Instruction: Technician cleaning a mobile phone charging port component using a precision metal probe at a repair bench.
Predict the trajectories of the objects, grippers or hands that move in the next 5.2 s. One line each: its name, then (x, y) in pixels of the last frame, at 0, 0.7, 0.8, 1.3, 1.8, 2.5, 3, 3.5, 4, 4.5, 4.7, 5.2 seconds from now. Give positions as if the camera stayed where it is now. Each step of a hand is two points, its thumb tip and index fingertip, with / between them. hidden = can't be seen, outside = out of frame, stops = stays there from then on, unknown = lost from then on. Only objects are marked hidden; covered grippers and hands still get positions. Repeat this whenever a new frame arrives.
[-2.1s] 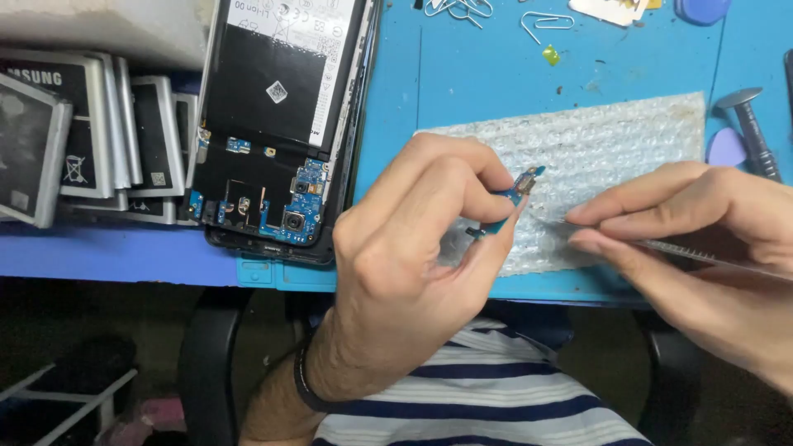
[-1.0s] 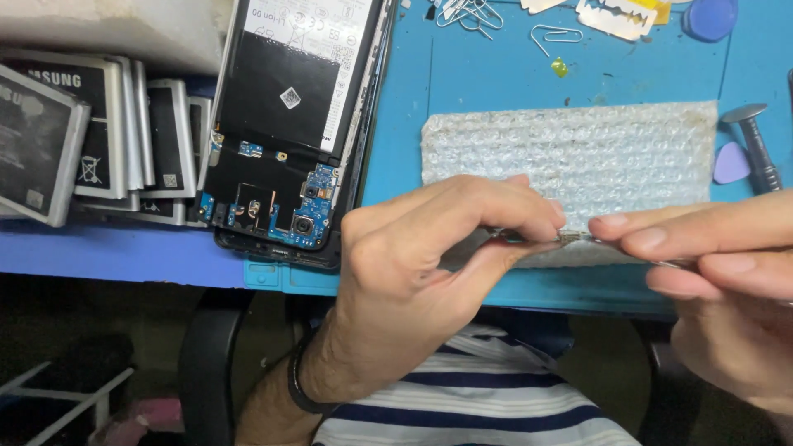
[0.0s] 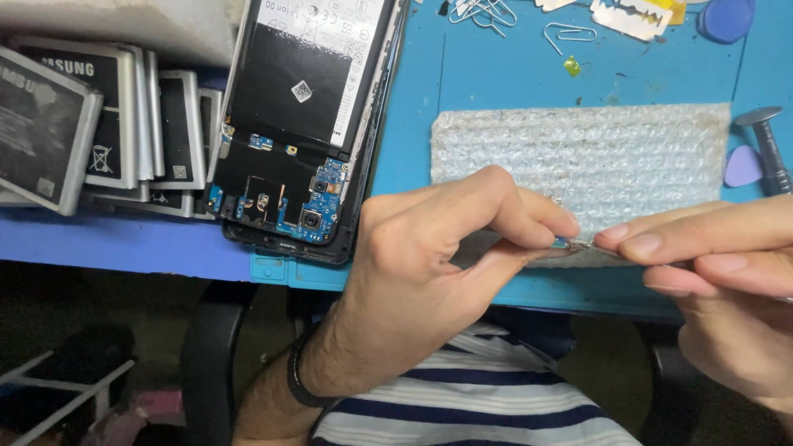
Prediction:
pointed metal tweezers (probe): (689, 265) (694, 263) (693, 264) (691, 266) (696, 266) (696, 269) (697, 267) (699, 264) (696, 269) (701, 270) (704, 272) (694, 267)
left hand: (570, 240)/(527, 254) (567, 241)/(531, 254) (565, 240)/(531, 254) (571, 245)/(532, 257) (566, 241)/(536, 257) (573, 248)/(540, 253) (569, 244)/(537, 255) (577, 248)/(556, 239) (568, 238)/(552, 240) (578, 246)/(553, 240) (577, 246)/(549, 243) (562, 237)/(547, 254)
right hand: (683, 273)/(703, 279) (696, 266)/(668, 271) (705, 264)/(669, 264) (688, 273)/(689, 277) (717, 274)/(705, 267) (706, 277)/(723, 280) (684, 269)/(647, 263) (695, 265)/(660, 270) (671, 268)/(645, 260) (710, 277)/(727, 280) (719, 281)/(721, 288) (690, 271)/(713, 289)

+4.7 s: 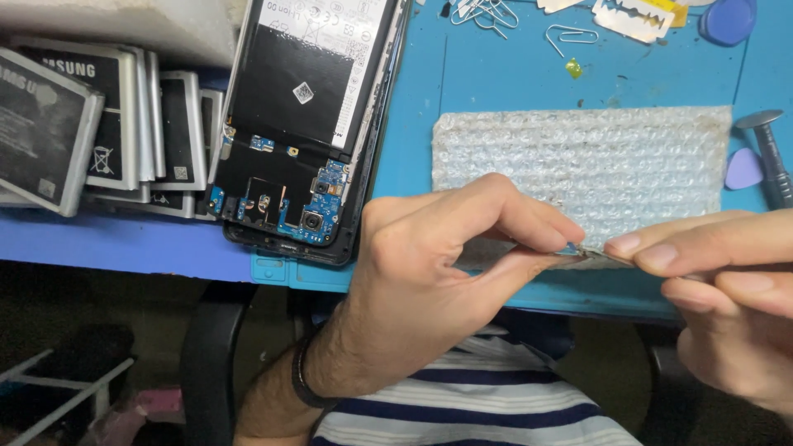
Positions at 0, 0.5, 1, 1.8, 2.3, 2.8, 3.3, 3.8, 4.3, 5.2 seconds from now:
small blue charging port circuit board: (561, 250) (565, 248) (566, 255) (567, 257) (567, 241) (572, 249) (545, 236) (551, 211) (558, 205) (551, 201)
pointed metal tweezers (probe): (704, 275) (695, 270) (692, 275) (694, 269) (732, 225) (730, 224) (708, 234) (745, 227) (697, 291) (727, 241)
left hand: (578, 250)/(550, 247) (563, 241)/(548, 258) (570, 253)/(549, 263) (578, 255)/(555, 259) (588, 250)/(567, 231) (587, 254)/(568, 245) (558, 224)/(560, 241) (523, 205)/(527, 238) (524, 200)/(530, 240) (538, 192)/(529, 232)
right hand: (719, 284)/(721, 291) (690, 274)/(713, 293) (695, 289)/(713, 282) (681, 268)/(642, 266) (683, 230)/(671, 239) (681, 234)/(650, 237) (734, 228)/(681, 219) (679, 216)/(645, 215) (616, 245)/(629, 241) (662, 204)/(677, 178)

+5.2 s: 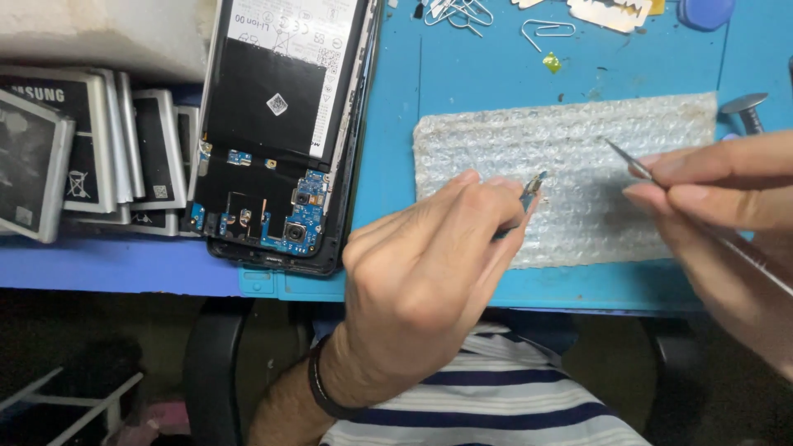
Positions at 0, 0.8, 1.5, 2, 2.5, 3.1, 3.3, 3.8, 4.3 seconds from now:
small blue charging port circuit board: (524, 201) (526, 205) (527, 221) (524, 220) (526, 218) (529, 227) (529, 226) (528, 227) (532, 236)
pointed metal tweezers (probe): (712, 230) (713, 237) (745, 244) (713, 245) (698, 240) (683, 238) (682, 237) (676, 238) (682, 251)
left hand: (511, 192)/(504, 234) (514, 201)/(507, 233) (553, 222)/(517, 225) (547, 226)/(513, 217) (544, 218)/(513, 219) (538, 221)/(516, 225) (540, 219)/(514, 227) (514, 216)/(510, 231) (541, 230)/(504, 249)
right hand: (646, 195)/(660, 168) (647, 205)/(639, 171) (640, 216)/(641, 232) (633, 234)/(655, 234) (649, 239)/(680, 228) (650, 239)/(689, 244) (657, 240)/(696, 244) (643, 244)/(680, 241) (650, 247)/(644, 261)

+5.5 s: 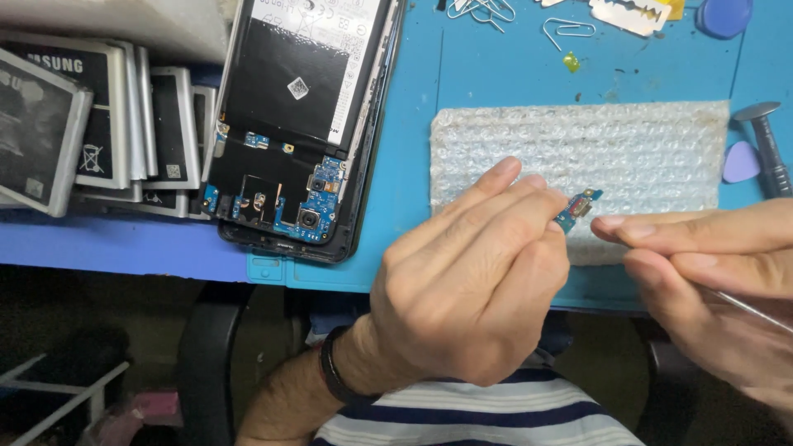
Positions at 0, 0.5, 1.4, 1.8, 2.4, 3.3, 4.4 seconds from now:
small blue charging port circuit board: (574, 211) (564, 208) (542, 232) (551, 232) (546, 232) (548, 238) (549, 244)
pointed metal tweezers (probe): (719, 295) (704, 296) (761, 253) (696, 264) (689, 262) stops
left hand: (527, 256)/(552, 248) (538, 237)/(540, 253) (558, 221)/(548, 237) (550, 221)/(552, 237) (548, 221)/(547, 237) (555, 222)/(551, 246) (568, 232)/(555, 248)
right hand: (635, 248)/(628, 253) (634, 210)/(613, 235) (769, 236)/(754, 246) (655, 274)/(715, 267) (672, 274)/(719, 266) (667, 257)/(707, 262) (673, 270)/(716, 252)

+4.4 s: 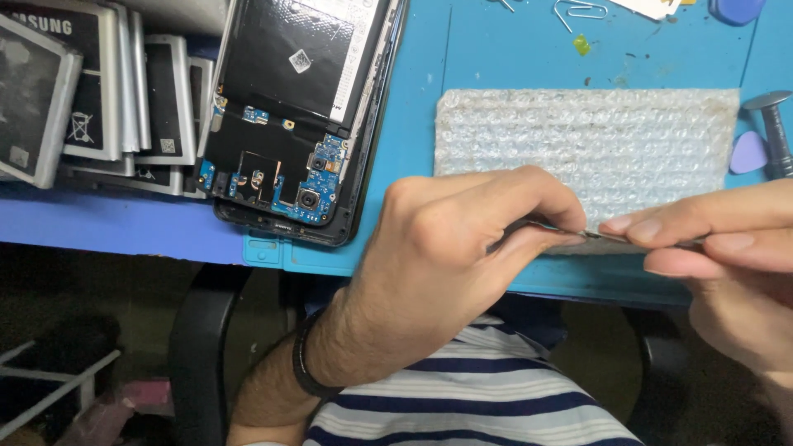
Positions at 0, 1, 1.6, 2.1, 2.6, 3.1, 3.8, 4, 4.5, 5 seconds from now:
small blue charging port circuit board: (558, 230) (565, 221) (572, 214) (567, 215) (572, 218) (567, 220) (572, 224) (570, 223) (564, 227) (589, 213)
pointed metal tweezers (probe): (696, 248) (732, 227) (722, 252) (703, 249) (721, 235) (722, 238) (715, 247) (715, 253) (705, 250) (714, 289)
left hand: (577, 219)/(565, 233) (587, 221)/(569, 224) (586, 204)/(572, 213) (578, 204)/(565, 223) (586, 216)/(571, 221) (583, 220)/(566, 219) (588, 221)/(573, 226) (584, 215)/(567, 228) (582, 213)/(570, 235) (568, 210)/(568, 229)
right hand: (678, 262)/(724, 243) (761, 220)/(718, 204) (695, 252)/(721, 251) (694, 256)/(734, 247) (682, 226)/(728, 216) (686, 236)/(726, 224) (711, 234)/(673, 228) (706, 246)/(685, 245) (699, 249)/(695, 249) (642, 268)/(688, 253)

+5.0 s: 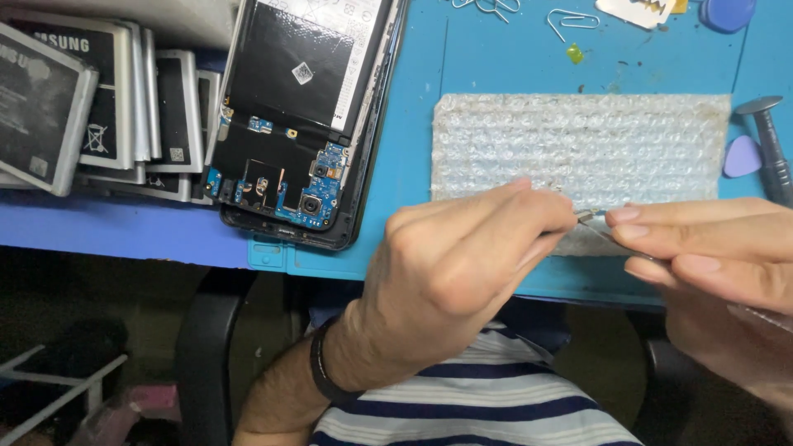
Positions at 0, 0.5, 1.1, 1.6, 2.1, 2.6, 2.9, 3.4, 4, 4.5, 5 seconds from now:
small blue charging port circuit board: (579, 217) (576, 203) (563, 194) (559, 224) (561, 227) (556, 230) (558, 232) (559, 234) (563, 237) stops
pointed metal tweezers (probe): (706, 290) (705, 310) (697, 324) (716, 247) (704, 255) (702, 253) (704, 261) (704, 258) (712, 261) (706, 262) (712, 264)
left hand: (559, 214)/(559, 232) (560, 216)/(552, 234) (535, 196)/(541, 233) (562, 210)/(559, 230) (556, 209)/(557, 229) (558, 214)/(557, 238) (563, 213)/(561, 238) (570, 218)/(561, 240) stops
right hand: (637, 270)/(679, 255) (645, 257)/(684, 264) (655, 264)/(710, 275) (715, 259)/(743, 247) (701, 268)/(730, 258) (691, 258)/(679, 247) (707, 279)/(728, 266) (704, 272)/(716, 254) (740, 284)/(727, 251) (702, 272)/(731, 259) (720, 269)/(660, 257)

